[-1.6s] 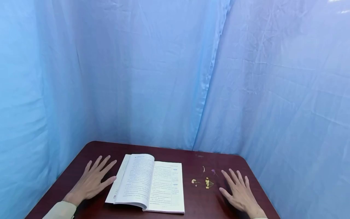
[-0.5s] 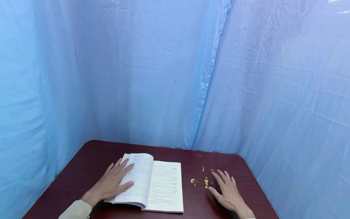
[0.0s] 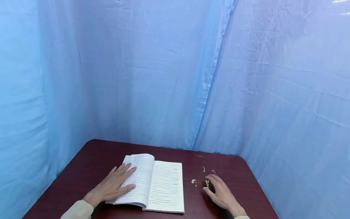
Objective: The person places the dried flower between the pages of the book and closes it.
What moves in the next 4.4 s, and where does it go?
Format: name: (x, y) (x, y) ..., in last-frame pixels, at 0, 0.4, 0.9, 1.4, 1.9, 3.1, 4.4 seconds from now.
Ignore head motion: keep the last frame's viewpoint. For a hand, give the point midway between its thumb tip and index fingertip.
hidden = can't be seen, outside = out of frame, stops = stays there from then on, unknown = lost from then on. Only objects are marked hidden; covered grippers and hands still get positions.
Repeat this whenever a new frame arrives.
right hand: (207, 181) (204, 181) (202, 182) (201, 182) (201, 182) (203, 181) (200, 176)

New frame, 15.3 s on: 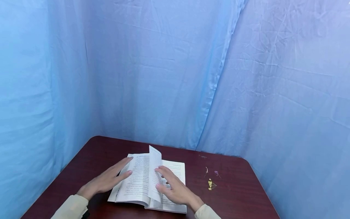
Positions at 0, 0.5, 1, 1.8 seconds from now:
left hand: (136, 163) (135, 160) (144, 170) (145, 177)
right hand: (159, 175) (150, 185) (148, 190) (154, 189)

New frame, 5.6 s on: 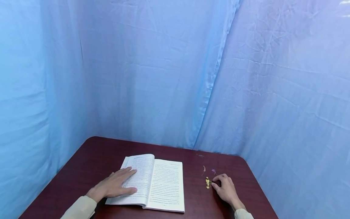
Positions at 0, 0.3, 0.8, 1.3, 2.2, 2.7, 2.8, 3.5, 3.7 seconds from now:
branched yellow dried flower sprig: (208, 182) (208, 183) (208, 183) (208, 183) (209, 181) (204, 178) (201, 176) (178, 173) (173, 173)
right hand: (214, 181) (215, 182) (215, 183) (215, 183) (218, 183) (212, 180) (208, 178) (186, 175) (182, 175)

